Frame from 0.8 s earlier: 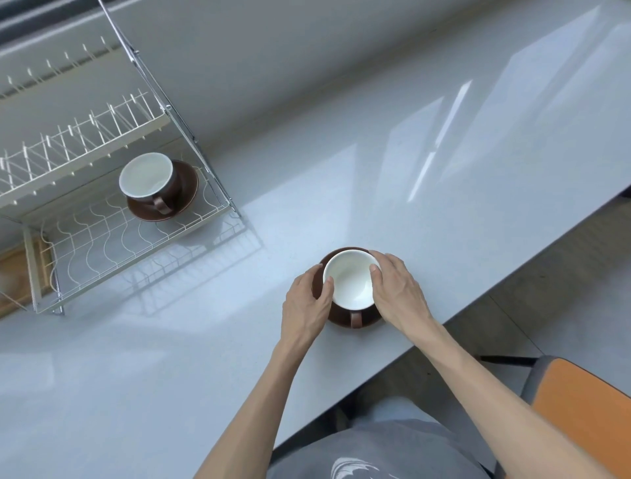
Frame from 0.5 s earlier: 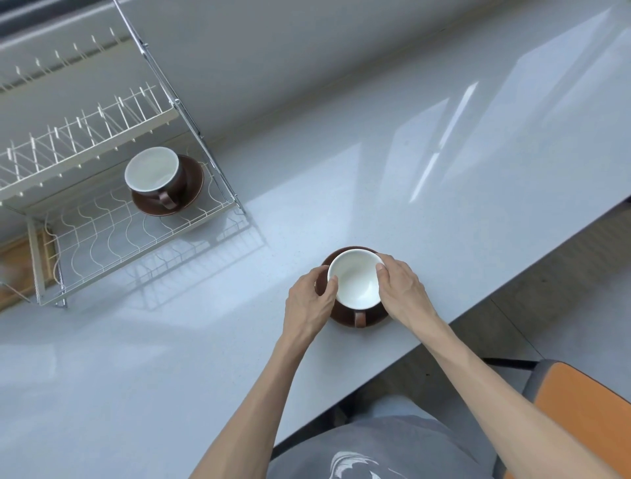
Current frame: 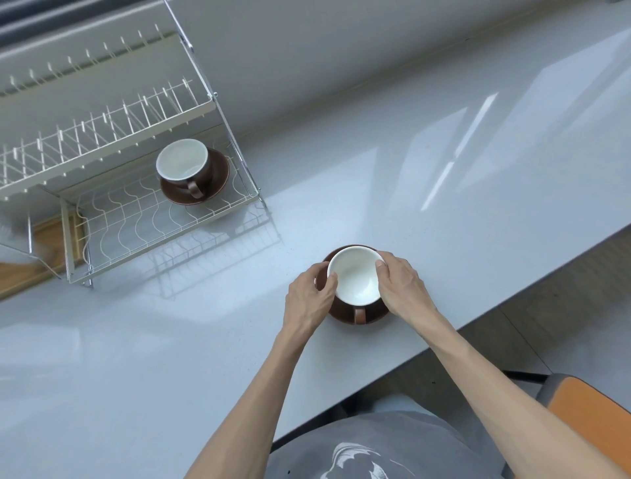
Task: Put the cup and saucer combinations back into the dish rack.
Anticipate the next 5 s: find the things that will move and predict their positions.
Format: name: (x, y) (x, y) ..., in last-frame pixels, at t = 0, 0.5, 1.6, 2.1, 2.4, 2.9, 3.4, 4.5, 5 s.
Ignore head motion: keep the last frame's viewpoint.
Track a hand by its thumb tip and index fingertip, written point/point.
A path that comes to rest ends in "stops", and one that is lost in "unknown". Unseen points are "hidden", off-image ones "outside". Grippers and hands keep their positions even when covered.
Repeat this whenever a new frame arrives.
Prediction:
brown cup and saucer: (356, 283) (298, 289) (156, 276) (119, 231) (108, 215) (110, 208) stops
left hand: (334, 273)/(336, 269) (268, 283)/(272, 276) (106, 274)/(125, 264) (69, 228)/(90, 222) (65, 212)/(80, 210) (66, 188)/(79, 199) (71, 208)/(82, 213) (154, 175)/(142, 161) (165, 168)/(165, 179)
right hand: (383, 260)/(375, 251) (317, 260)/(311, 253) (159, 242)/(169, 249) (119, 194)/(130, 208) (107, 180)/(121, 197) (111, 176)/(125, 186) (108, 179)/(122, 190) (181, 158)/(194, 154) (187, 147)/(198, 141)

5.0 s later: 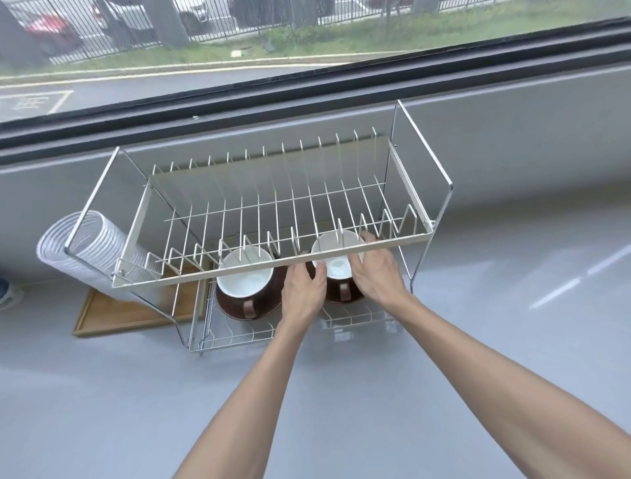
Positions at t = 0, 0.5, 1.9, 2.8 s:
left hand: (320, 260)/(310, 264) (319, 263)/(311, 264) (229, 275)/(223, 276) (231, 285)/(223, 271)
right hand: (350, 245)/(356, 235) (363, 252)/(363, 243) (265, 264)/(279, 247) (269, 271)/(279, 271)

